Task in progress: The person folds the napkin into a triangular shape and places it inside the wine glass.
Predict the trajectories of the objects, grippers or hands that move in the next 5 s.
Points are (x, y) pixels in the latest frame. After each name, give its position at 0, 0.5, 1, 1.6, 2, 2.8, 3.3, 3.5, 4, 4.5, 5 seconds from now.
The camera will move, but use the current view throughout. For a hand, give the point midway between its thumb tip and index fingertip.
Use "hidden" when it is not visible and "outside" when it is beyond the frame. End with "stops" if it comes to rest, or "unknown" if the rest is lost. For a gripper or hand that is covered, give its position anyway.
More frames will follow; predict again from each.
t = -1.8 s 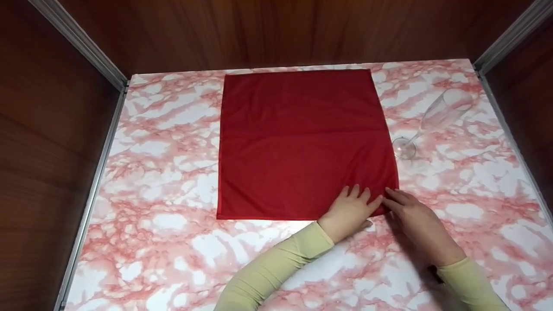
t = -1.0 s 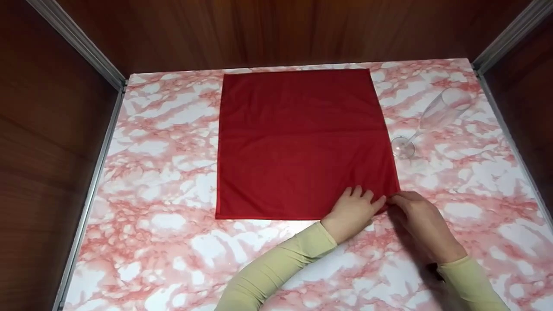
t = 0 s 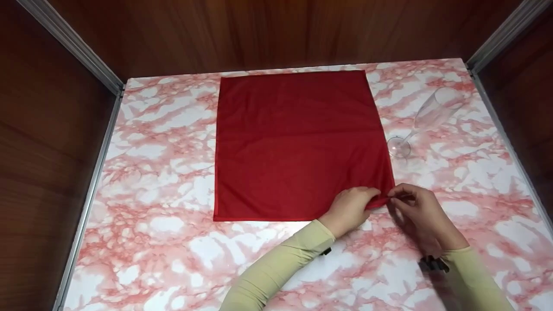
red cloth napkin: (300, 139) (300, 139) (300, 139) (299, 141) (298, 141) (293, 142) (290, 144) (289, 146) stops
left hand: (380, 198) (373, 193) (366, 189) (351, 181) (355, 166) (309, 142) (286, 136) (283, 138) (277, 137) stops
right hand: (393, 195) (391, 188) (388, 183) (383, 170) (374, 158) (361, 137) (356, 139) (355, 148) (351, 152) (326, 142) (312, 132)

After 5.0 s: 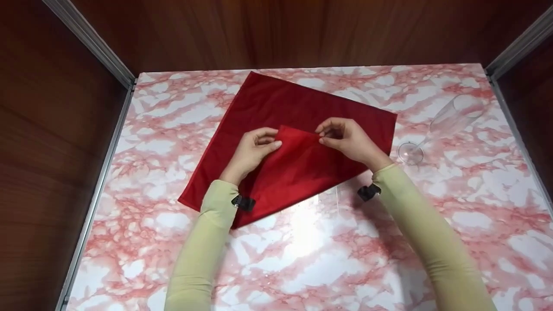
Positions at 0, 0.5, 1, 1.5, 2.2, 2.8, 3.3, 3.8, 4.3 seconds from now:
red cloth napkin: (296, 150) (296, 147) (291, 141) (284, 135) (283, 134) (279, 143) (278, 137) stops
left hand: (285, 136) (279, 137) (272, 109) (261, 94) (261, 93) (264, 101) (264, 81) stops
right hand: (322, 135) (320, 130) (318, 115) (331, 119) (352, 127) (354, 149) (355, 131) (354, 127) (359, 124)

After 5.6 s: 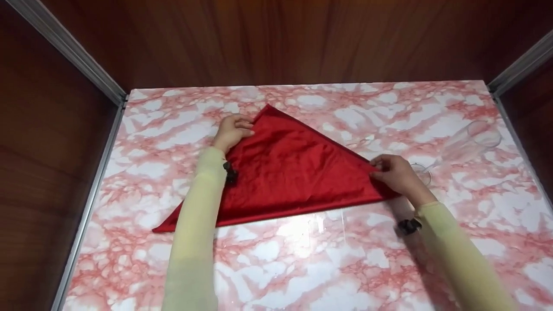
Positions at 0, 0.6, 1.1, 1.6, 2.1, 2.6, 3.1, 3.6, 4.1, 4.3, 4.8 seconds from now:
red cloth napkin: (281, 175) (289, 185) (287, 187) (296, 184) (298, 177) stops
left hand: (258, 124) (254, 148) (232, 174) (236, 171) (236, 160) stops
right hand: (374, 168) (382, 178) (353, 160) (362, 162) (353, 146) (359, 147) (342, 135) (319, 117) (307, 109) (309, 109) (313, 114)

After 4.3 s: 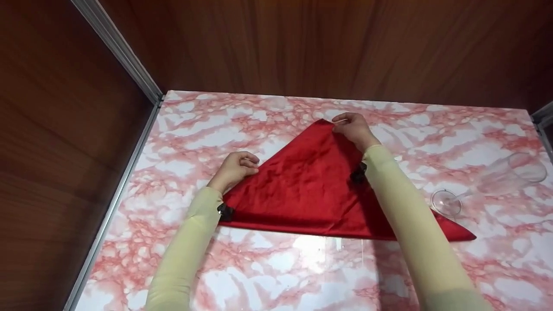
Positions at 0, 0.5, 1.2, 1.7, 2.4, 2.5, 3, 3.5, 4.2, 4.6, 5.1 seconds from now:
left hand: (263, 164) (262, 167) (264, 167) (262, 167) (273, 169) (282, 174) (326, 217) (323, 231) (318, 221) (315, 219) (316, 214)
right hand: (337, 124) (340, 129) (355, 141) (357, 143) (358, 151) (355, 159) (342, 208) (340, 225) (343, 223) (350, 224) (343, 218)

